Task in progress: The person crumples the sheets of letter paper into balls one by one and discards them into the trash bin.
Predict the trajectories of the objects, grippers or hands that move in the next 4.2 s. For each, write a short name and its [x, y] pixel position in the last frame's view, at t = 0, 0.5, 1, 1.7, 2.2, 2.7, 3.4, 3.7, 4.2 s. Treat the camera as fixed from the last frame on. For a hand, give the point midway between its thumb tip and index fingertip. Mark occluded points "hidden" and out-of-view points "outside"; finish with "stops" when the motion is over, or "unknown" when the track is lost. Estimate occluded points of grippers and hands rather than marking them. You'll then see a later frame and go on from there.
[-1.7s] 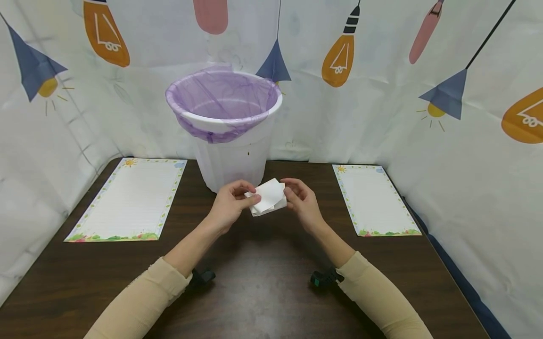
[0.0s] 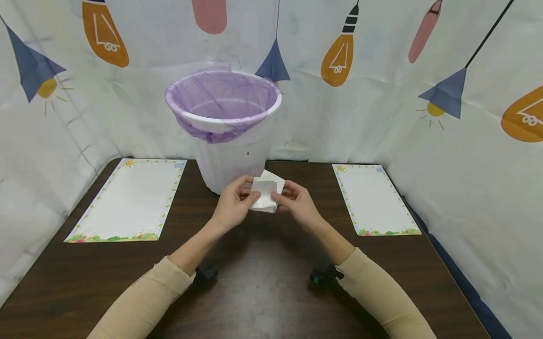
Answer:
left hand: [250, 190] [253, 188] [254, 194] [254, 195] [255, 191] [256, 200] stops

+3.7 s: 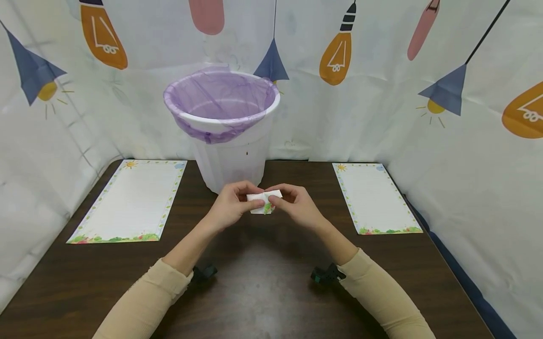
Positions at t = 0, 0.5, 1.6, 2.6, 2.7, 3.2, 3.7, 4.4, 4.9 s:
left hand: [256, 200] [256, 199] [254, 193] [256, 188] stops

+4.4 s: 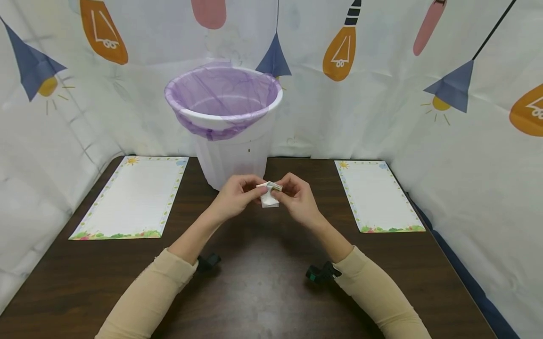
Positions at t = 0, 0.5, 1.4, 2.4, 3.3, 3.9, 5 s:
folded, crumpled letter paper: [270, 194] [271, 192] [272, 192] [267, 184] [267, 181] [270, 177] [276, 163]
left hand: [261, 190] [260, 187] [260, 193] [254, 181] [255, 177] [248, 166] [153, 102]
right hand: [266, 192] [264, 188] [265, 199] [265, 186] [265, 183] [270, 176] [278, 160]

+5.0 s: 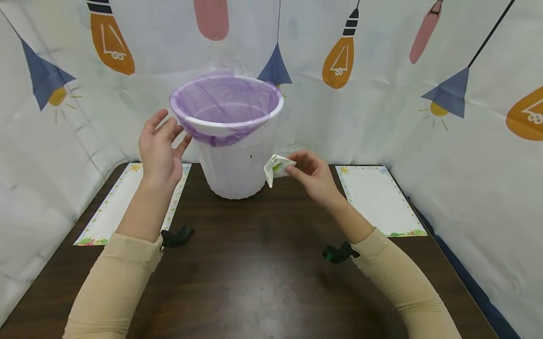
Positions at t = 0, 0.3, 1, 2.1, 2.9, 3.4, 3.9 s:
folded, crumpled letter paper: [277, 168] [278, 157] [273, 133] [253, 95] hidden hidden hidden
left hand: [158, 110] [163, 108] [165, 107] [166, 108] [166, 108] [173, 120] [187, 147]
right hand: [279, 165] [280, 154] [277, 129] [252, 89] [286, 100] [300, 123] [311, 149]

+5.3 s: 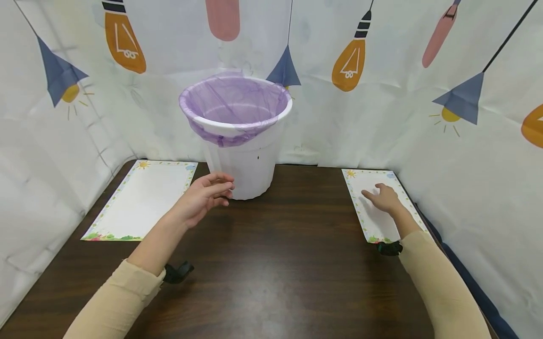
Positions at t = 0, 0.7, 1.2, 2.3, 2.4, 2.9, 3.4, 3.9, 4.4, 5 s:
letter paper with colorful border: [383, 205] [372, 207] [346, 215] [322, 226] [320, 228] [318, 231] stops
left hand: [223, 184] [239, 194] [243, 199] [260, 217] [261, 219] [263, 226] [265, 227] [265, 229] [267, 233] [268, 233]
right hand: [364, 189] [358, 202] [339, 209] [320, 220] [318, 221] [329, 211] [335, 210] [333, 210] [337, 209] [338, 202]

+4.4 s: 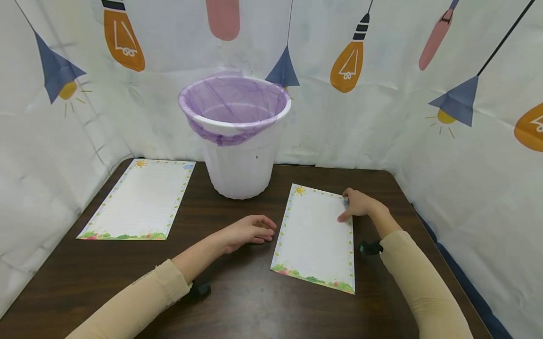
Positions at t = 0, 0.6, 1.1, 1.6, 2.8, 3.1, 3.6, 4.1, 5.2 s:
letter paper with colorful border: [316, 235] [316, 234] [314, 234] [313, 222] [301, 211] [295, 213] [288, 212] [284, 220] [279, 225]
left hand: [265, 233] [266, 232] [266, 232] [265, 231] [246, 210] [240, 206] [233, 201] [232, 200] [237, 198]
right hand: [334, 209] [336, 202] [329, 201] [335, 192] [338, 192] [334, 199] [331, 201] [321, 207] [305, 206]

